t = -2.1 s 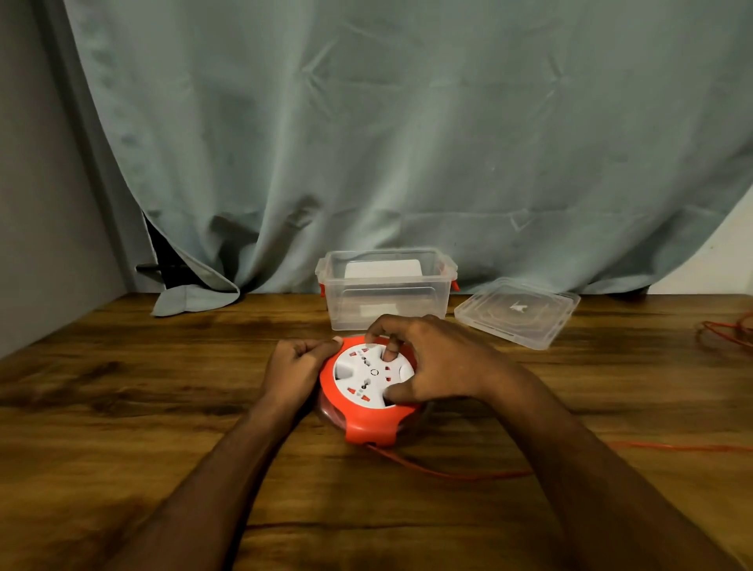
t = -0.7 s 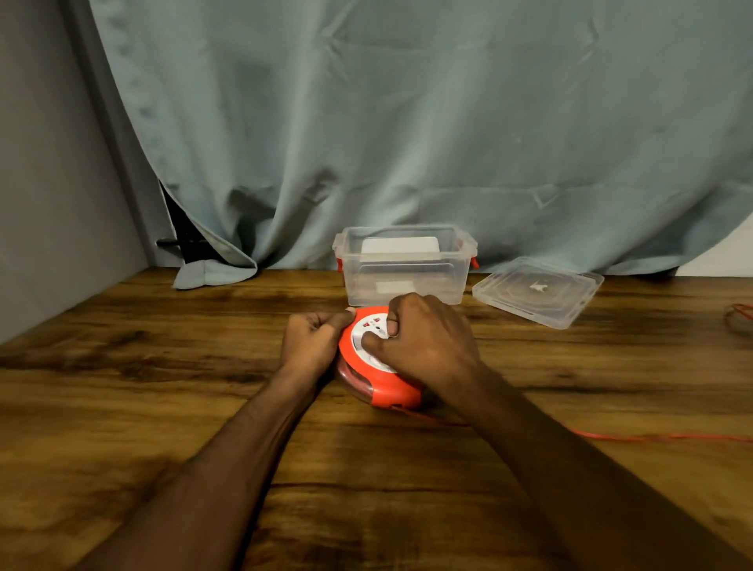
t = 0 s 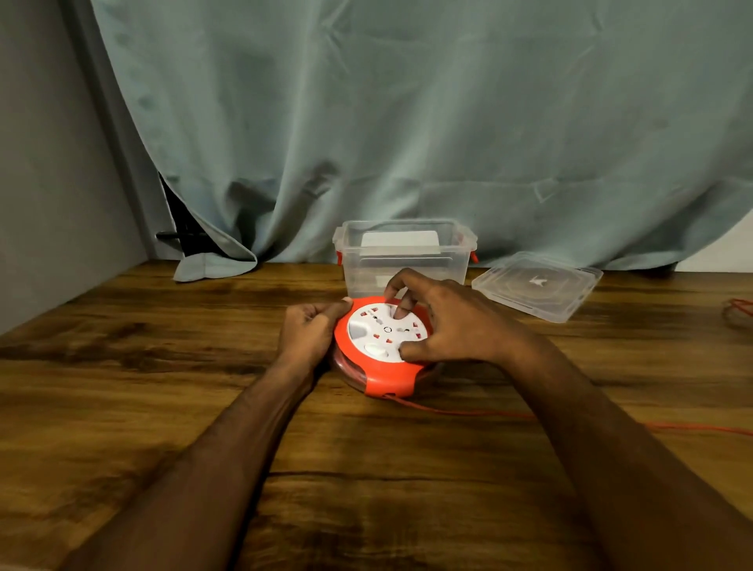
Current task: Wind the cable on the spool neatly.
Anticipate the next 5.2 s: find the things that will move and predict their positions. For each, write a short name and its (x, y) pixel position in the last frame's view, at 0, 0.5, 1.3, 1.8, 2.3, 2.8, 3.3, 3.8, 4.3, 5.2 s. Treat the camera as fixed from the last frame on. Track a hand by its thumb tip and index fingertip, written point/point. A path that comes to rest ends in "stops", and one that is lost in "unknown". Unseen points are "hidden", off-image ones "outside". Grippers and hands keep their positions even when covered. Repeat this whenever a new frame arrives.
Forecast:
left hand: (348, 303)/(353, 316) (346, 304)/(352, 314) (354, 305)/(363, 316) (356, 314)/(364, 301) (342, 305)/(355, 298) (349, 302)/(357, 304) (358, 299)/(370, 304) stops
right hand: (394, 353)/(383, 293) (366, 348)/(394, 292) (380, 333)/(377, 299) (397, 350)/(392, 302) (359, 339)/(398, 305) (361, 339)/(392, 314) (358, 319)/(384, 311) (400, 352)/(384, 308) (366, 343)/(397, 315) (403, 347)/(386, 306)

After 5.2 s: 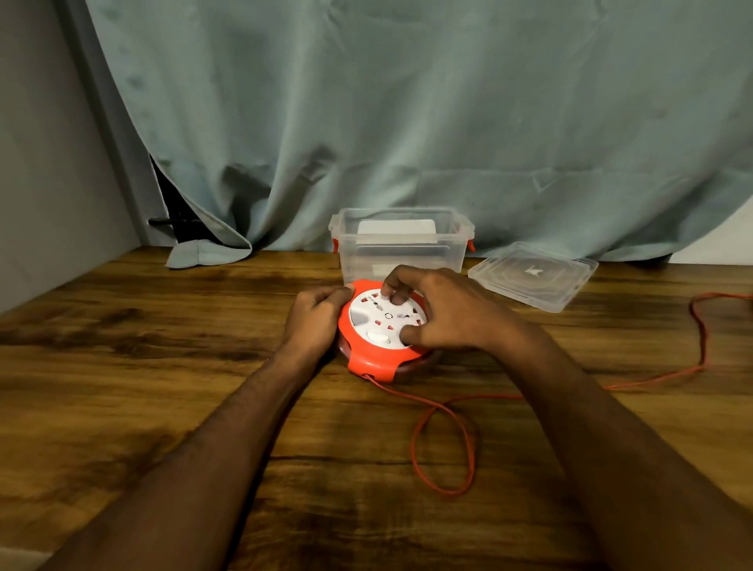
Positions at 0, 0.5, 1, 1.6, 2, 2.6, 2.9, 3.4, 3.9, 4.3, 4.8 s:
orange and white extension cord reel: (388, 326) (386, 326) (388, 327) (387, 325) (387, 327) (386, 328) (386, 328) (361, 299) (343, 275) (361, 294) (376, 319)
left hand: (354, 286)/(364, 292) (352, 286)/(363, 290) (352, 287)/(364, 293) (350, 289)/(363, 301) (354, 287)/(365, 301) (354, 287)/(367, 298) (355, 288)/(366, 297) (320, 277)/(329, 283) (298, 273)/(308, 276) (313, 274)/(322, 280) (340, 283)/(351, 296)
right hand: (399, 335)/(382, 294) (363, 328)/(398, 302) (352, 308)/(384, 298) (397, 339)/(383, 291) (378, 341)/(408, 299) (354, 309)/(395, 289) (350, 303)/(389, 286) (407, 268)/(410, 261) (335, 361)/(322, 353) (393, 349)/(397, 363) (422, 335)/(432, 332)

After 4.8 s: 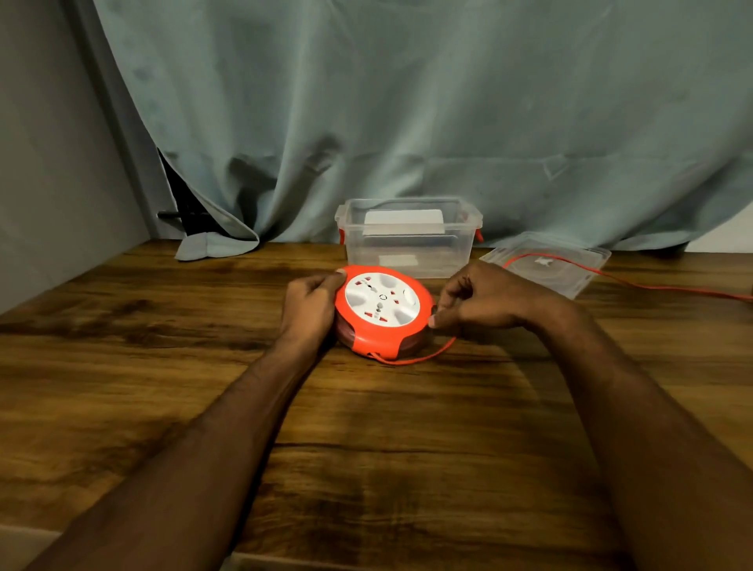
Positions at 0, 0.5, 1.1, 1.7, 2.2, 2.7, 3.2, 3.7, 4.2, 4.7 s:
orange and white extension cord reel: (382, 308) (394, 321) (391, 317) (391, 317) (394, 318) stops
left hand: (346, 273)/(358, 286) (359, 282)/(368, 293) (355, 277)/(365, 286) (356, 281)/(366, 287) (358, 280)/(368, 290) (361, 283)/(373, 292) (356, 282)/(367, 291) (366, 280)/(373, 297) (364, 284)/(374, 294) (361, 284)/(372, 294)
right hand: (429, 324)/(439, 321) (415, 325)/(395, 287) (388, 331)/(414, 289) (366, 301)/(393, 305) (404, 325)/(389, 272) (390, 334)/(422, 305) (371, 310)/(400, 307) (420, 329)/(391, 290) (380, 332)/(414, 301) (393, 309)/(393, 285)

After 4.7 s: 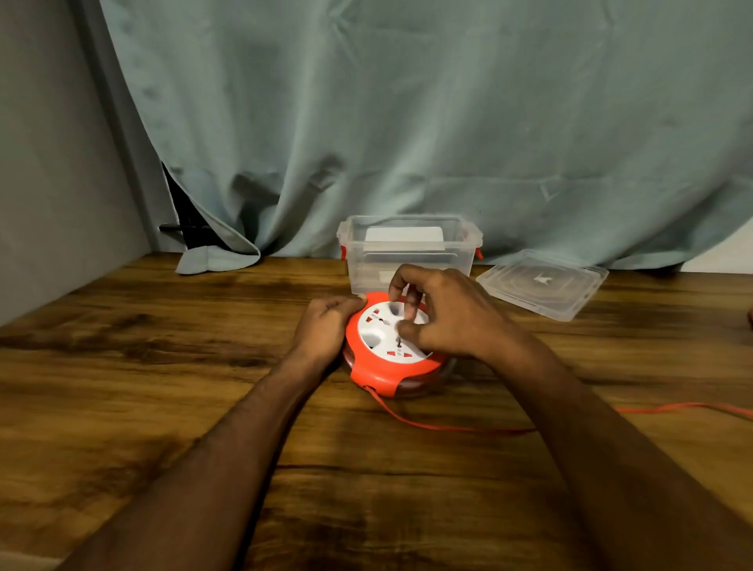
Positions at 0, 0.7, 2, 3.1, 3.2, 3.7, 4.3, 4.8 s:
right hand: (395, 328)/(395, 303) (392, 358)/(405, 305) (405, 356)/(395, 276) (409, 340)/(402, 311) (414, 351)/(403, 319) (394, 359)/(429, 327) (371, 350)/(415, 327) (360, 332)/(401, 327)

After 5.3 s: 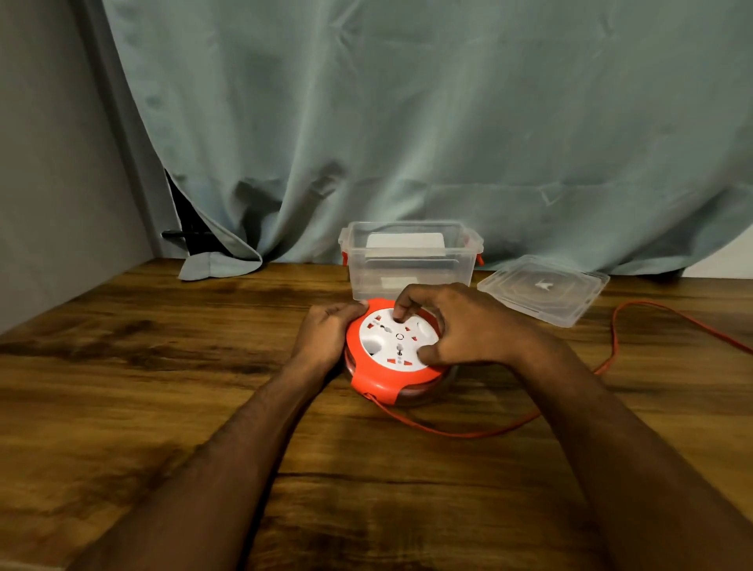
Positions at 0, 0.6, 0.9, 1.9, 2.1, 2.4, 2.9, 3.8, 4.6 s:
right hand: (417, 357)/(394, 315) (397, 369)/(411, 315) (371, 350)/(412, 339) (405, 368)/(399, 306) (385, 365)/(409, 326) (371, 349)/(404, 339) (420, 351)/(398, 314) (404, 368)/(395, 299) (399, 339)/(391, 308)

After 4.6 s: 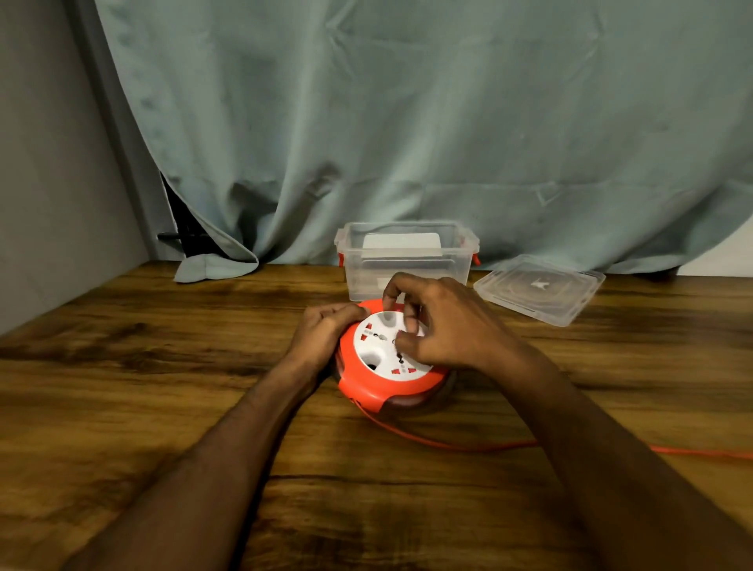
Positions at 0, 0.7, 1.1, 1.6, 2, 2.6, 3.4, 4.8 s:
right hand: (395, 339)/(387, 309) (409, 367)/(390, 296) (390, 377)/(396, 305) (364, 357)/(393, 340) (416, 362)/(380, 315) (387, 375)/(414, 334) (418, 361)/(401, 324) (372, 350)/(406, 345)

